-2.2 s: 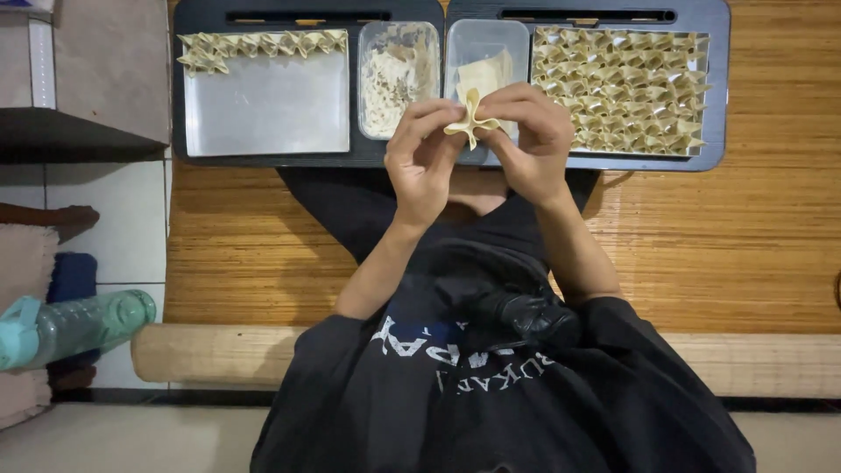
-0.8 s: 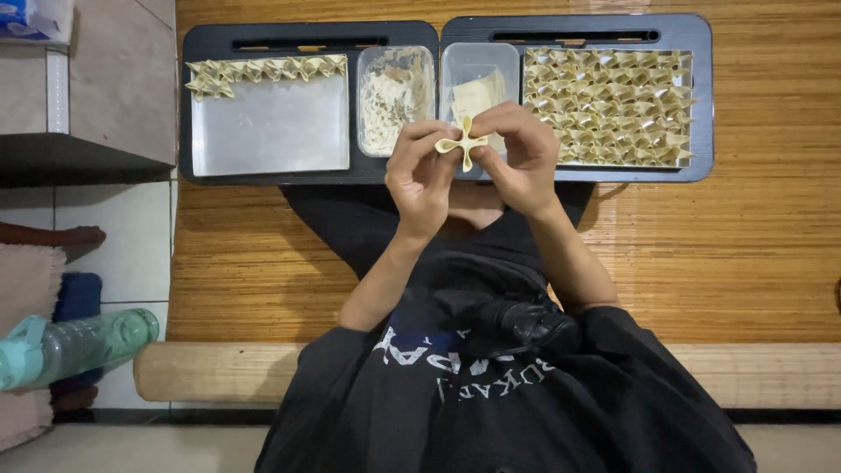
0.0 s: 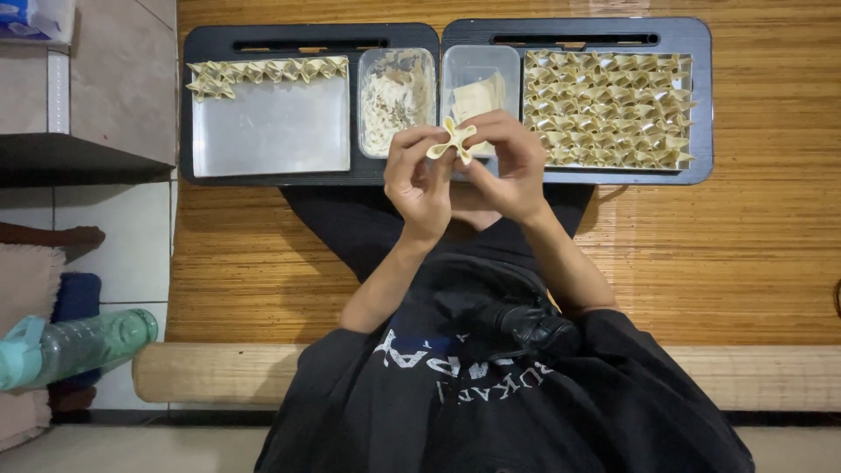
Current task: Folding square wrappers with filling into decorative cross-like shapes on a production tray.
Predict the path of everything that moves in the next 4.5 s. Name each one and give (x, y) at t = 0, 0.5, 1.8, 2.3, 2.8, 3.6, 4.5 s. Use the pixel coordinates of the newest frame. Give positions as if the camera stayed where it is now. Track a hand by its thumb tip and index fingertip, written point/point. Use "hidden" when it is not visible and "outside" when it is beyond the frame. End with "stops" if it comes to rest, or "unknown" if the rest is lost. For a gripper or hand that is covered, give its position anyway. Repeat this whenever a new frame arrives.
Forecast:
cross-shaped folded dumpling: (455, 141) (463, 149) (464, 141) (463, 151) (450, 144) (460, 152) (258, 114)
left hand: (455, 147)/(451, 138) (459, 149)/(455, 134) (454, 149)/(454, 137) (458, 154)/(458, 140) (446, 151)/(443, 141) (458, 157)/(454, 142) (261, 117)/(257, 109)
right hand: (454, 158)/(466, 142) (464, 155)/(469, 140) (466, 144)/(472, 135) (464, 155)/(468, 144) (449, 175)/(467, 145) (464, 159)/(467, 147) (436, 151)/(431, 139)

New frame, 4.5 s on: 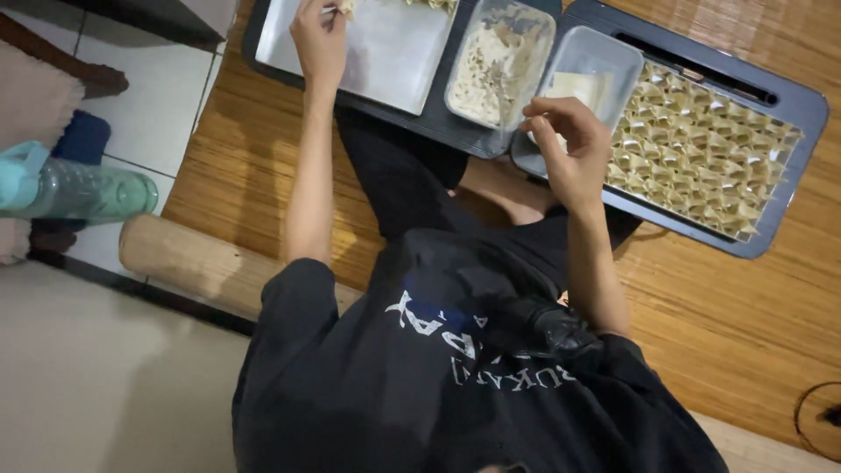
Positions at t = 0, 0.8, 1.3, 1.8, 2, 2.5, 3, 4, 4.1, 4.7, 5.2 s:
cross-shaped folded dumpling: (343, 8) outside outside outside outside outside outside outside stops
stack of square wrappers: (574, 95) (574, 95) (574, 95) (574, 95) (574, 95) (574, 95) (574, 95) (574, 95) (574, 95) (587, 94) (595, 89)
left hand: (344, 12)/(345, 1) (352, 1)/outside outside outside outside outside outside (427, 10)/outside (484, 38)/(481, 22) (569, 81)/(579, 59) (560, 48)/(568, 44)
right hand: (531, 122)/(532, 107) (533, 119)/(532, 106) (532, 119)/(532, 106) (533, 118)/(532, 105) (534, 118)/(533, 105) (537, 119)/(537, 105) (540, 120)/(538, 109) (576, 52)/(584, 37) (578, 37)/(584, 25) (573, 33)/(584, 36) (573, 36)/(584, 34)

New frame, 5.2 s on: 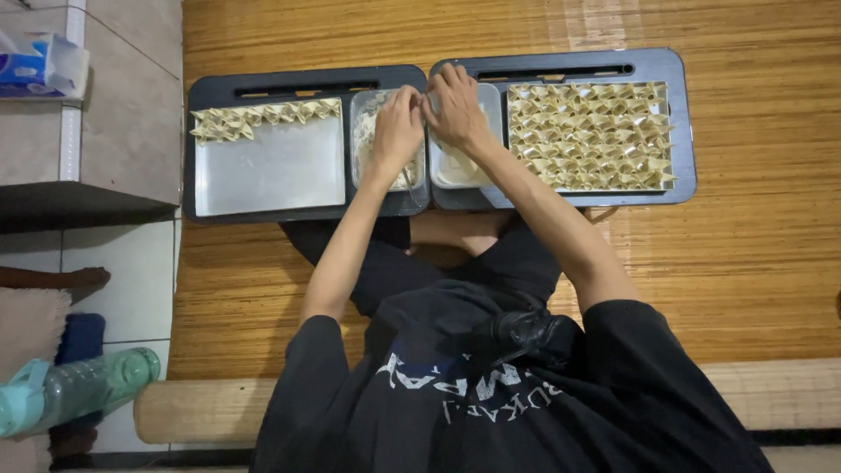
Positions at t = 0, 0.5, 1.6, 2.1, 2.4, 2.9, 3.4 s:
stack of square wrappers: (455, 124) (455, 119) (458, 108) stops
left hand: (415, 108)/(420, 103) (418, 101)/(427, 92) (460, 107)/(456, 116) (459, 108)/(458, 114) (458, 109)/(460, 114) (447, 104)/(452, 108) (373, 47)/(370, 18)
right hand: (422, 96)/(430, 91) (429, 89)/(436, 77) (440, 78)/(447, 68) (440, 77)/(446, 66) (441, 75)/(446, 67) (439, 73)/(444, 64) (433, 77)/(434, 69)

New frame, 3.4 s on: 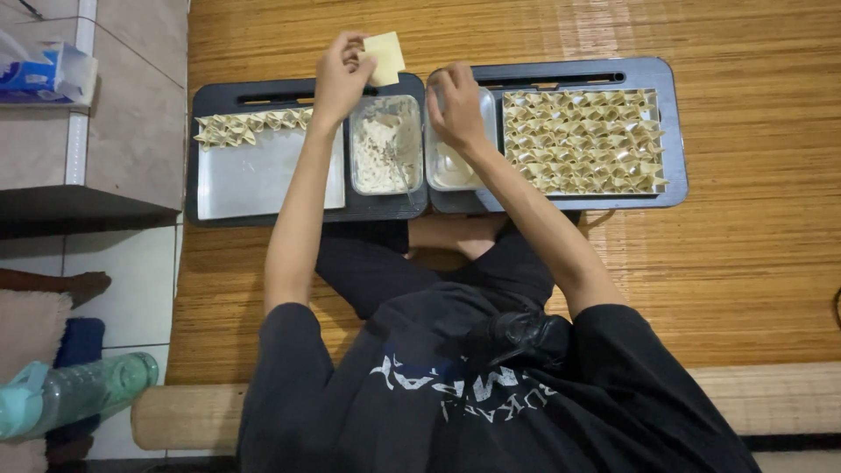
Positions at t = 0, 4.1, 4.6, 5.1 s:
single square wrapper: (382, 59) (455, 140) (456, 141) (455, 133)
stack of square wrappers: (451, 118) (459, 150) stops
left hand: (371, 63)/(368, 36) (452, 143)/(450, 126) stops

